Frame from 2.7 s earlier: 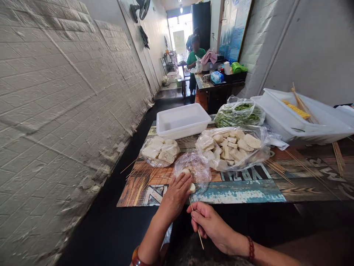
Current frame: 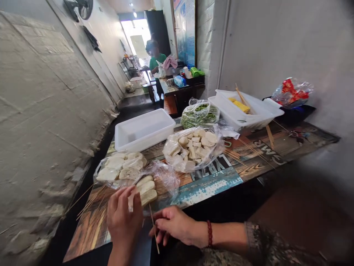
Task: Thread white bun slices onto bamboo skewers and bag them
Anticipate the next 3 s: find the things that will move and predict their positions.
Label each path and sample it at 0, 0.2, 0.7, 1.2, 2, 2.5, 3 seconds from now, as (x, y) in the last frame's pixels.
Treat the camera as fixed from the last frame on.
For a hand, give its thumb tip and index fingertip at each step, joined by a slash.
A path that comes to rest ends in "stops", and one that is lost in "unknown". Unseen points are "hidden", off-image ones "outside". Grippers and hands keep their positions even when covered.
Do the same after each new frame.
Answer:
small clear plastic bag: (157, 182) (153, 183) (149, 184) stops
white bun slice: hidden hidden hidden hidden (186, 167) (189, 171) (200, 166)
left hand: (139, 193)/(137, 187) (161, 199)/(166, 194) (171, 184)/(174, 180) (191, 178)/(194, 170) (188, 187)/(189, 177) (185, 194)/(186, 183) (188, 172)/(188, 165)
right hand: (151, 226)/(150, 231) (167, 228)/(162, 231) (210, 171)/(203, 170) (208, 172)/(203, 173) (198, 164)/(195, 164) (192, 173)/(186, 169) (202, 165)/(197, 160)

